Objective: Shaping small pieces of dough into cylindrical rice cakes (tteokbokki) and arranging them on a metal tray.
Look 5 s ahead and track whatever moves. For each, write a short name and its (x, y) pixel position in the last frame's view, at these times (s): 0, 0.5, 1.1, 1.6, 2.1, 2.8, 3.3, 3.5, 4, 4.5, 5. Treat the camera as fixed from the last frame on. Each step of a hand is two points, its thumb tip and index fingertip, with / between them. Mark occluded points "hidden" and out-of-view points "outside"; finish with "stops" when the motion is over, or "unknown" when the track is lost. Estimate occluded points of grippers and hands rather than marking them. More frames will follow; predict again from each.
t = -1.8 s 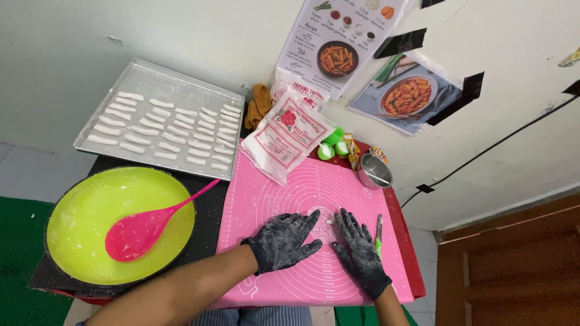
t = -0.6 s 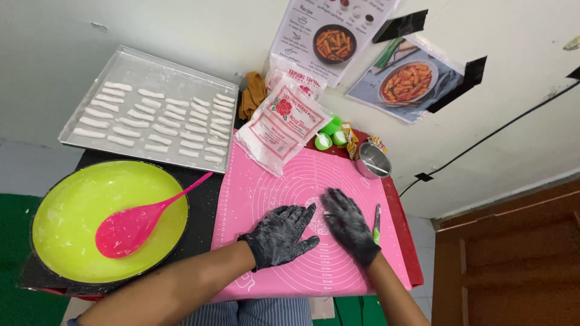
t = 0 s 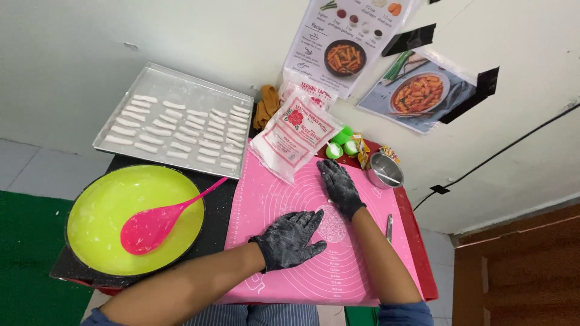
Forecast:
small knife with green handle: (389, 230) (389, 230) (389, 230) (389, 230) (389, 230) (385, 236) (365, 231) (364, 230) (365, 228) (373, 225) (369, 225)
white dough cylinder: hidden (344, 231) (343, 222) (343, 214) stops
right hand: (323, 176)/(318, 163) (344, 233)/(334, 211) (333, 224)/(331, 200) (341, 179)/(334, 164) (387, 234)/(402, 228) (379, 245)/(384, 230) (359, 247)/(360, 231) (356, 248)/(359, 230) (356, 248)/(359, 232) (363, 245)/(366, 230) (359, 248)/(362, 233)

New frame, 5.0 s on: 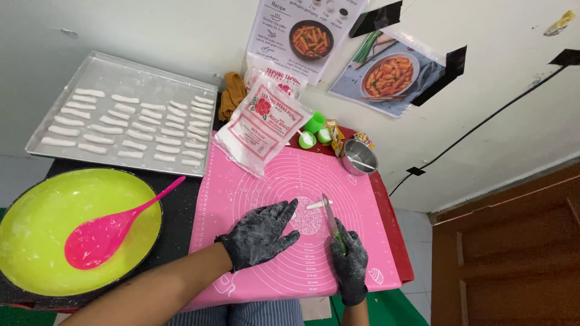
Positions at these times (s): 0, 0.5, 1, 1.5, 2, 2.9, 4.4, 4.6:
small knife with green handle: (333, 224) (329, 223) (328, 223) (328, 225) (327, 225) (329, 224) (358, 228) hidden
right hand: (336, 239)/(339, 223) (333, 240)/(336, 221) (332, 240)/(336, 222) (331, 240)/(335, 222) (330, 239)/(331, 221) (332, 238)/(336, 221) (362, 223)/(362, 212) (341, 213)/(334, 201)

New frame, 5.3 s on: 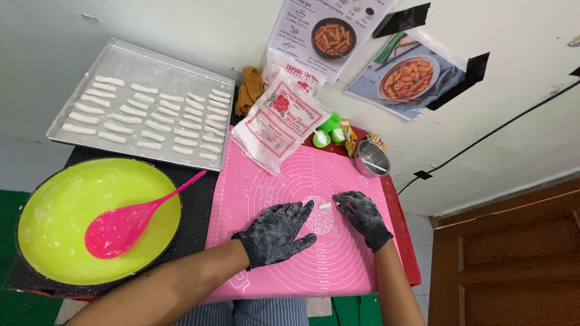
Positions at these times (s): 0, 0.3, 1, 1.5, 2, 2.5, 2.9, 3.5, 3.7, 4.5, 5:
right hand: (338, 206)/(334, 199) (337, 209)/(334, 200) (338, 203)/(334, 198) (351, 200)/(342, 194) (345, 207)/(337, 196) (344, 205)/(340, 198) (346, 206)/(342, 198) (333, 174)/(341, 157) (323, 174)/(332, 156) (349, 241)/(345, 213) (339, 219)/(338, 195)

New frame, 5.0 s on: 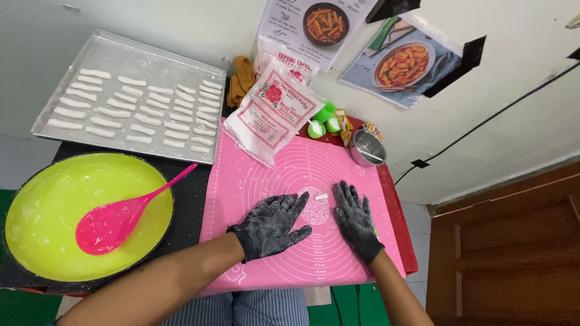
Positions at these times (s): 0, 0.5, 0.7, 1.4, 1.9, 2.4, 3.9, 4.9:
short white dough cylinder: hidden (340, 197) (343, 204) (352, 230) (349, 231) (351, 228) (219, 70) (212, 83)
left hand: (308, 231)/(305, 196) (308, 231)/(306, 198) (309, 233)/(306, 198) (308, 233)/(307, 194) (307, 231)/(306, 193) (308, 233)/(306, 193) (305, 236)/(292, 233) unknown
right hand: (334, 209)/(333, 186) (330, 162)/(333, 144) (327, 166)/(328, 149) (373, 234)/(376, 211) (351, 237)/(346, 219) (352, 232)/(349, 224) (217, 67)/(217, 70) (213, 75)/(213, 76)

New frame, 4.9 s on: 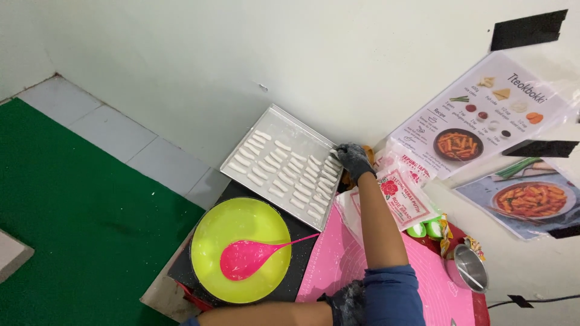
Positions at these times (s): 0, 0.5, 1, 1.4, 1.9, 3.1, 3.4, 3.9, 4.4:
right hand: (338, 148)/(336, 147) (339, 149)/(337, 148) (353, 152)/(348, 145) (396, 190)/(386, 181) (454, 298)/(445, 282) (410, 310)/(407, 298) (415, 311)/(409, 300) stops

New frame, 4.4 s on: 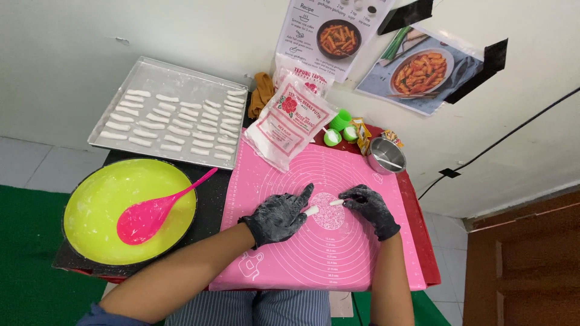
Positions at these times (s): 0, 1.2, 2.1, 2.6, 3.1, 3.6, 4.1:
white dough cylinder: (336, 202) (339, 207) (340, 211) (340, 213) (341, 206) (344, 203) (372, 184)
right hand: (341, 203)/(339, 195) (351, 207)/(332, 194) (334, 215)/(335, 207) (334, 219)/(334, 209) (338, 215)/(338, 203) (342, 206)/(341, 198) (377, 185)/(371, 175)

